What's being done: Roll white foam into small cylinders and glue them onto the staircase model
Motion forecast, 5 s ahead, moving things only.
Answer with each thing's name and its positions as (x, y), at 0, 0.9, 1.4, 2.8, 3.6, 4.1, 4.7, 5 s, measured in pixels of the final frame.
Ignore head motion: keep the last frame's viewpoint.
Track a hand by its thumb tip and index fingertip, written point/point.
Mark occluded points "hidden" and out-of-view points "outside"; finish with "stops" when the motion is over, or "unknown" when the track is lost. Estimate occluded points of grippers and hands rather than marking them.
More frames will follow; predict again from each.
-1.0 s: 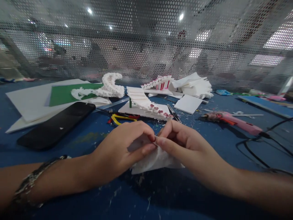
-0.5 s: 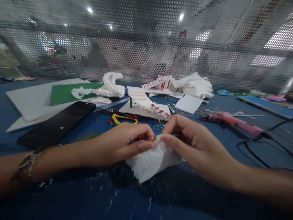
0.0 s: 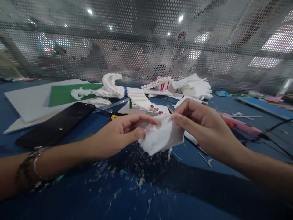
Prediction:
white tissue-like sheet: (161, 136) (164, 140) (154, 153) (159, 159) (154, 162) (151, 167) (152, 171) (151, 172)
left hand: (148, 132)/(157, 126) (140, 145)/(149, 145) (157, 157)/(157, 137) (154, 143)/(156, 148) (153, 139)/(153, 144) (154, 142)/(152, 147) (155, 147)/(154, 153) (158, 158)/(155, 159)
right hand: (171, 116)/(176, 121) (174, 114)/(182, 119) (160, 141)/(166, 146) (161, 136)/(167, 141) (158, 147)/(156, 135) (158, 151)/(155, 147) (157, 149)/(161, 149) (155, 151)/(165, 153)

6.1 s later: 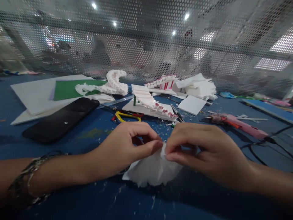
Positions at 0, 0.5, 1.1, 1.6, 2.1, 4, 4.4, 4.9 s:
white tissue-like sheet: (153, 167) (152, 168) (157, 164) (155, 168) (157, 170) (169, 131) (171, 145) (175, 160)
left hand: (162, 145)/(160, 154) (160, 142)/(160, 151) (161, 141)/(160, 146) (162, 147)/(160, 151) (160, 147)/(159, 153) (149, 121)/(144, 129) (149, 133)/(148, 123) (161, 151)/(157, 148)
right hand: (164, 155)/(169, 158) (163, 156)/(161, 158) (169, 150)/(166, 145) (164, 152)/(167, 154) (162, 152)/(167, 147) (175, 115)/(180, 117) (170, 129)/(176, 133) (161, 142)/(166, 145)

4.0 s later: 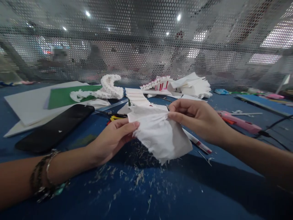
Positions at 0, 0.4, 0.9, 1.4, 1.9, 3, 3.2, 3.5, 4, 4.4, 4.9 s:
white tissue-like sheet: (160, 133) (163, 146) (167, 161) (167, 157) (171, 127) (181, 163) (180, 171) (179, 169) (172, 169) (169, 171) (169, 170)
left hand: (141, 124)/(136, 132) (141, 136)/(139, 126) (154, 153)/(149, 151) (153, 152)/(146, 156) (147, 149)/(148, 145) (166, 135)/(162, 148) (160, 139)/(158, 156) (161, 144)/(162, 163) (161, 145)/(153, 160) (160, 149)/(150, 161) (160, 148)/(154, 162)
right hand: (165, 117)/(171, 118) (162, 131)/(168, 134) (153, 144)/(159, 147) (161, 137)/(166, 141) (172, 112)/(176, 116) (167, 130)/(173, 136) (166, 135)/(165, 133) (171, 158)/(162, 153) (172, 152)/(164, 150) (169, 152)/(165, 154) (165, 153)/(165, 155)

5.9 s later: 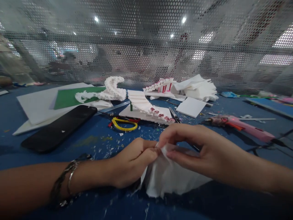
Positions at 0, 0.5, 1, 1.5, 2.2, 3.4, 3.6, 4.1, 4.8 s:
white tissue-like sheet: (169, 175) (170, 180) (168, 179) (165, 181) (167, 179) (171, 186) (171, 176) (168, 147) (171, 129)
left hand: (159, 150)/(155, 165) (160, 150)/(156, 169) (159, 153)/(148, 167) (157, 154)/(154, 168) (160, 153)/(149, 168) (161, 157)/(145, 172) (165, 152)/(158, 159) (168, 140)/(167, 137) (158, 128)/(155, 129)
right hand: (167, 154)/(159, 151) (167, 161)/(160, 157) (168, 160)/(164, 159) (165, 161)/(160, 160) (169, 157)/(167, 154) (163, 162)/(166, 160) (166, 153)/(169, 154) (169, 134)/(174, 135) (179, 118)/(185, 117)

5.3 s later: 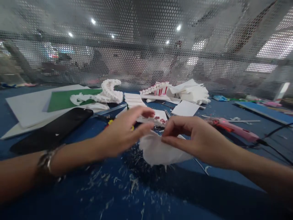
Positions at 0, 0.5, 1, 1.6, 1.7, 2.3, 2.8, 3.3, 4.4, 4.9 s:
white tissue-like sheet: (161, 150) (167, 155) (166, 165) (162, 167) (165, 172) (159, 165) (161, 169) (160, 166) (157, 123) (160, 144)
left hand: (154, 126)/(154, 118) (160, 143)/(160, 143) (161, 139)/(161, 144) (163, 146)/(164, 155) (162, 144)/(164, 153) (160, 143)/(160, 150) (159, 147)/(161, 152) (160, 143)/(160, 151) (143, 119)/(146, 106) (159, 144)/(159, 134)
right hand: (162, 139)/(167, 142) (162, 139)/(165, 143) (167, 147)/(160, 147) (165, 150)/(163, 151) (166, 150)/(163, 149) (165, 148)/(162, 149) (160, 151)/(166, 151) (160, 145)/(165, 147) (167, 126)/(175, 125) (160, 140)/(164, 143)

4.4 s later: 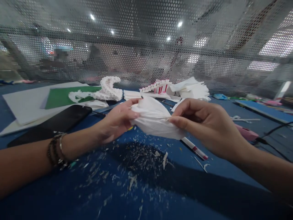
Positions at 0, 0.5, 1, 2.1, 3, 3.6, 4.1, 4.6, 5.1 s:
white tissue-like sheet: (157, 120) (159, 141) (156, 147) (154, 148) (154, 156) (154, 154) (154, 167) (156, 170) (151, 167)
left hand: (142, 116)/(145, 103) (158, 142)/(158, 131) (156, 132)/(158, 134) (156, 131)/(162, 136) (156, 135)/(160, 141) (158, 137)/(161, 143) (158, 139)/(164, 142) (159, 139)/(164, 145) (160, 136)/(155, 138)
right hand: (167, 123)/(174, 122) (159, 138)/(164, 140) (160, 136)/(162, 132) (166, 132)/(163, 135) (164, 139)/(160, 142) (162, 141)/(160, 145) (158, 139)/(163, 143) (158, 140)/(156, 137) (159, 139)/(154, 130)

